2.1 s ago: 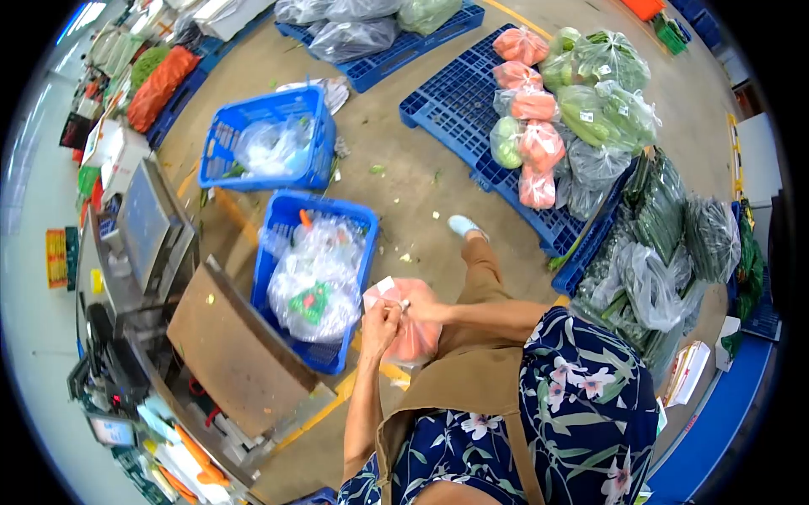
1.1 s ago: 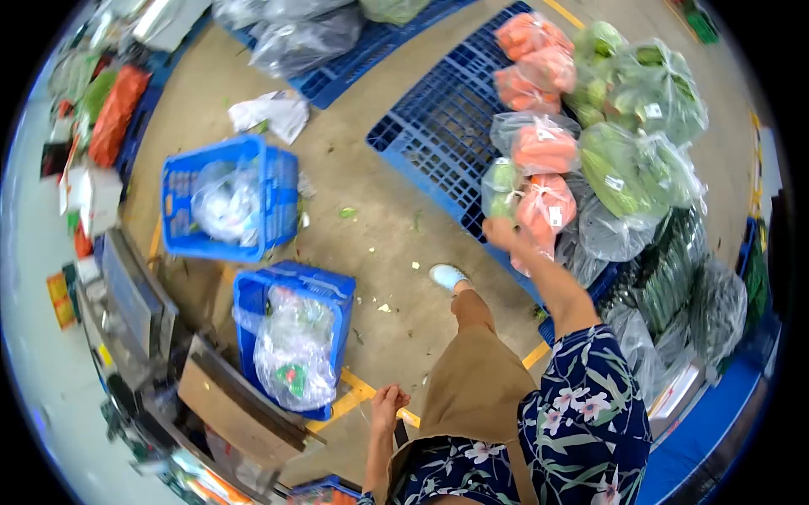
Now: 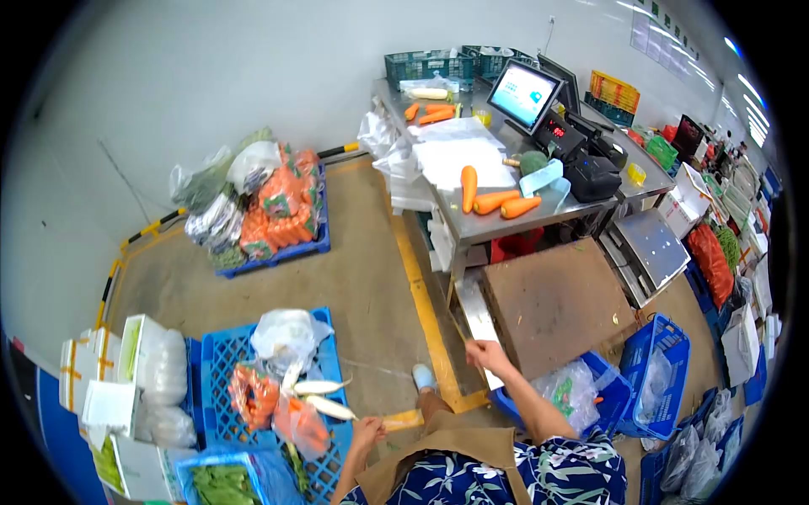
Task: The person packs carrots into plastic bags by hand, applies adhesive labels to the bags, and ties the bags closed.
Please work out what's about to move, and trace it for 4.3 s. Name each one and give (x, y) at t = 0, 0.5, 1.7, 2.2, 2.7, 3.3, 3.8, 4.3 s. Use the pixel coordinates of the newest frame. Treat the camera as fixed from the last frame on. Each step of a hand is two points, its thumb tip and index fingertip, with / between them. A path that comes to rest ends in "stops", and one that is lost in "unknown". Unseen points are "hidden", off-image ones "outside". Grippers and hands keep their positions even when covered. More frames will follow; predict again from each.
clear plastic packing bag: (455, 154) (455, 154) (455, 123) (456, 122) (440, 107) (455, 131) (461, 143) (453, 124)
carrot: (469, 187) (469, 187) (469, 187) (469, 187) (469, 187) (469, 187) (469, 187) (477, 165)
left hand: (379, 417)/(382, 422) (340, 329)/(342, 336) (429, 108)/(430, 108) (436, 107)/(437, 110) (442, 78)/(441, 79) (436, 103)/(444, 101) (434, 129)/(444, 121) (453, 95)/(453, 102)
right hand: (469, 347)/(467, 350) (438, 162)/(448, 155) (429, 113)/(431, 115) (427, 105)/(427, 108) (440, 101)/(450, 93) (463, 127)/(463, 129) (465, 152)/(467, 154) (471, 172)/(485, 163)

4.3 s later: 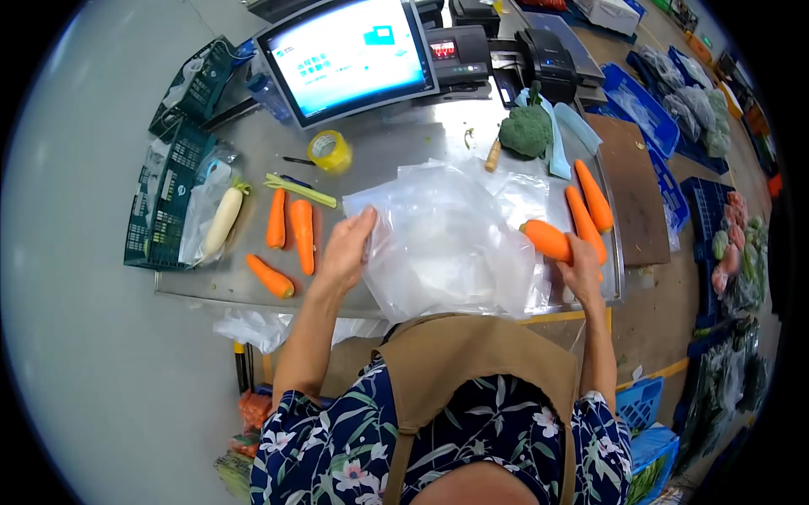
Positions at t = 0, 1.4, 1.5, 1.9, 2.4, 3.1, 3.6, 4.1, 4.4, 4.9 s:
clear plastic packing bag: (442, 246) (463, 247) (461, 246) (460, 238) (453, 237) (477, 244) (579, 277) (623, 450) (612, 471) (604, 475)
carrot: (550, 241) (471, 238) (471, 238) (471, 238) (471, 238) hidden hidden hidden hidden hidden
carrot: (584, 221) (639, 214) (660, 256) (466, 250) (480, 233) hidden hidden hidden hidden hidden
carrot: (594, 196) (594, 196) (594, 196) (594, 196) (591, 187) (480, 244) (606, 318) (622, 464) hidden hidden
left hand: (374, 211)/(390, 220) (363, 179)/(388, 191) (375, 171)/(399, 182) (359, 166)/(381, 175) (393, 196)/(380, 174) (337, 239)/(347, 214) (551, 112)/(565, 76) (666, 441)/(663, 439) (632, 473)/(626, 474) (606, 467)/(601, 471)
right hand: (564, 259)/(570, 231) (632, 251)/(622, 215) (638, 309)/(643, 226) (494, 261)/(491, 239) (590, 208)/(605, 189) (497, 251)/(493, 232) (622, 340)/(632, 336) (625, 476)/(623, 476) (582, 485)/(582, 493) (578, 496)/(579, 498)

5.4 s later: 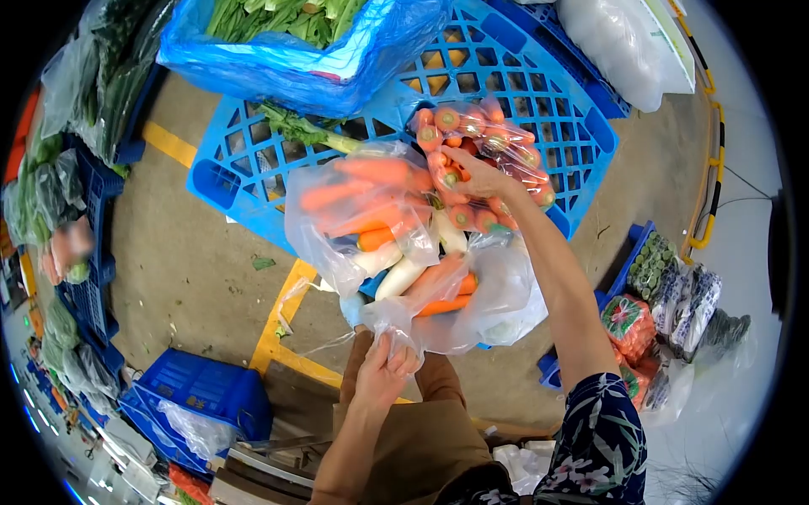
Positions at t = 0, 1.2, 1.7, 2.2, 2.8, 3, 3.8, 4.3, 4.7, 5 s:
clear plastic packing bag: (423, 306) (424, 294) (432, 310) (421, 310) (415, 315) (408, 317) (420, 314) (420, 319) (412, 316) (404, 308)
handful of carrots: hidden hidden hidden hidden (463, 185) (469, 169) (535, 234) hidden hidden hidden
left hand: (380, 336)/(396, 336) (372, 318)/(393, 303) (409, 357)/(427, 374) (405, 345)/(424, 362) (388, 344)/(404, 361) (387, 341)/(409, 353) (368, 324)/(386, 308) (371, 362)/(397, 369) (382, 360)/(407, 359) (379, 352)/(403, 365)
right hand: (457, 187)/(440, 147) (538, 336)/(548, 307) (507, 205)/(503, 188) (468, 201)/(458, 188) (477, 187)/(473, 173) (467, 182)/(467, 172) (571, 260)/(572, 242) (483, 322)/(488, 312) (456, 173)/(462, 164) (443, 152)/(472, 126)

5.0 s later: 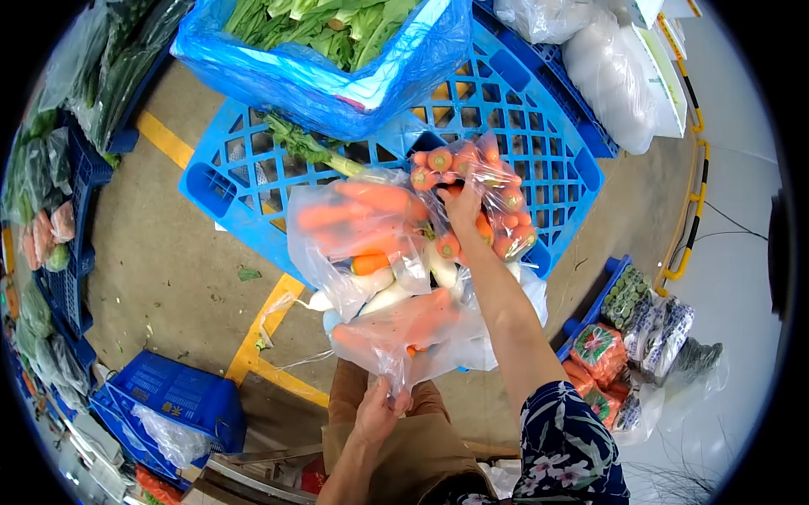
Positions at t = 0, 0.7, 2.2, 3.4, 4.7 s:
clear plastic packing bag: (404, 335) (396, 332) (400, 328) (394, 331) (385, 327)
printed bulk bag of carrots: (477, 196) (470, 195) (472, 197) (456, 195) (456, 195)
handful of carrots: hidden hidden (452, 189) (413, 347) (421, 360)
left hand: (380, 375)/(401, 387) (381, 369)/(404, 379) (372, 371)/(390, 397) (366, 365)/(391, 375) (358, 358)/(382, 365)
right hand: (444, 185)/(474, 164) (457, 188)/(472, 171) (451, 197)/(459, 170) (437, 358)/(424, 334) (447, 373)/(442, 359)

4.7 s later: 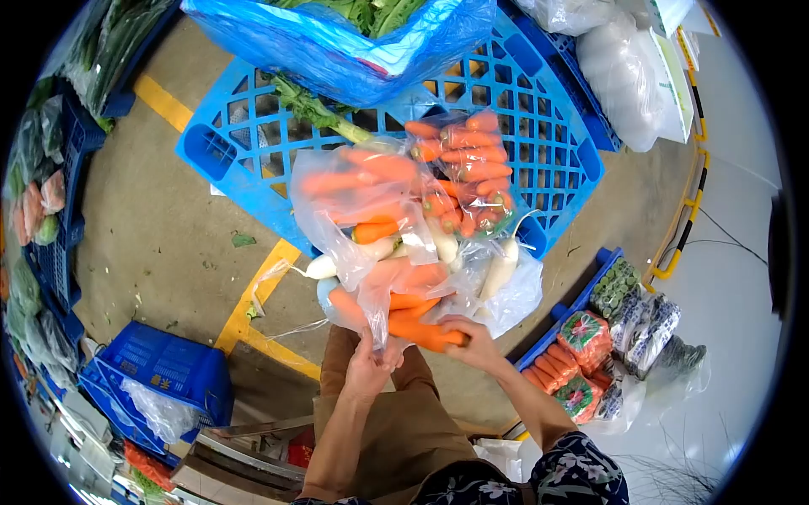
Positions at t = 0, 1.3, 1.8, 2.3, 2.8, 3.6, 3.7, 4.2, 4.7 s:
clear plastic packing bag: (392, 297) (403, 290) (396, 303) (411, 314) (407, 306) (389, 293) (387, 295) (379, 301) (378, 308)
handful of carrots: hidden hidden (439, 193) (449, 333) hidden hidden hidden hidden hidden
left hand: (362, 328)/(387, 336) (367, 327)/(395, 330) (369, 329)/(389, 330) (394, 353)/(410, 358) (379, 346)/(395, 355) (372, 335)/(388, 345) (371, 337)/(387, 347) (368, 340)/(385, 343) (358, 330)/(376, 338)
right hand: (449, 346)/(445, 332) (455, 166)/(452, 150) (454, 211)/(452, 190) (474, 336)/(471, 319) (429, 203)/(424, 200) (457, 155)/(462, 158) (454, 156)/(454, 155) (460, 180)/(455, 168) (476, 312)/(492, 273)

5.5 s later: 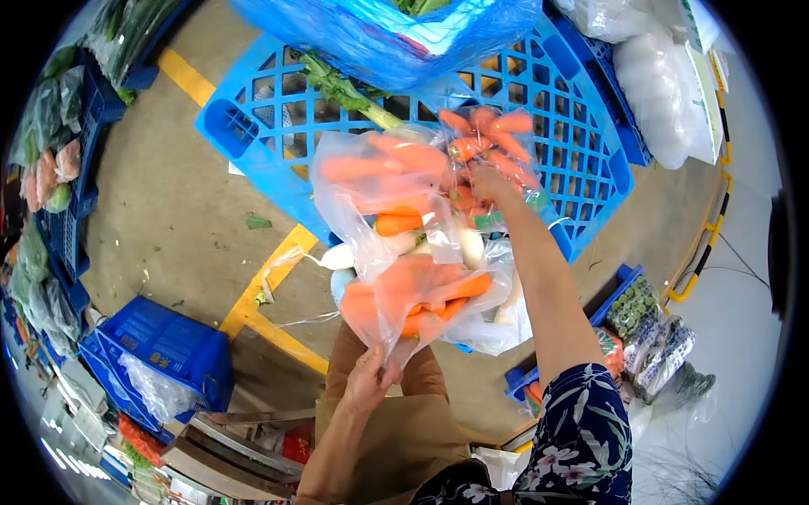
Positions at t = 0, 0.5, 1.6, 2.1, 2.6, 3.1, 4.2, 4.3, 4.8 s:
clear plastic packing bag: (407, 300) (412, 301) (336, 488) hidden outside outside outside outside outside
carrot: hidden hidden hidden hidden hidden hidden outside outside (193, 499)
left hand: (375, 343)/(395, 352) (370, 335)/(394, 343) outside unknown
right hand: (477, 185)/(473, 169) (509, 233)/(515, 218) (479, 440)/(503, 417) unknown

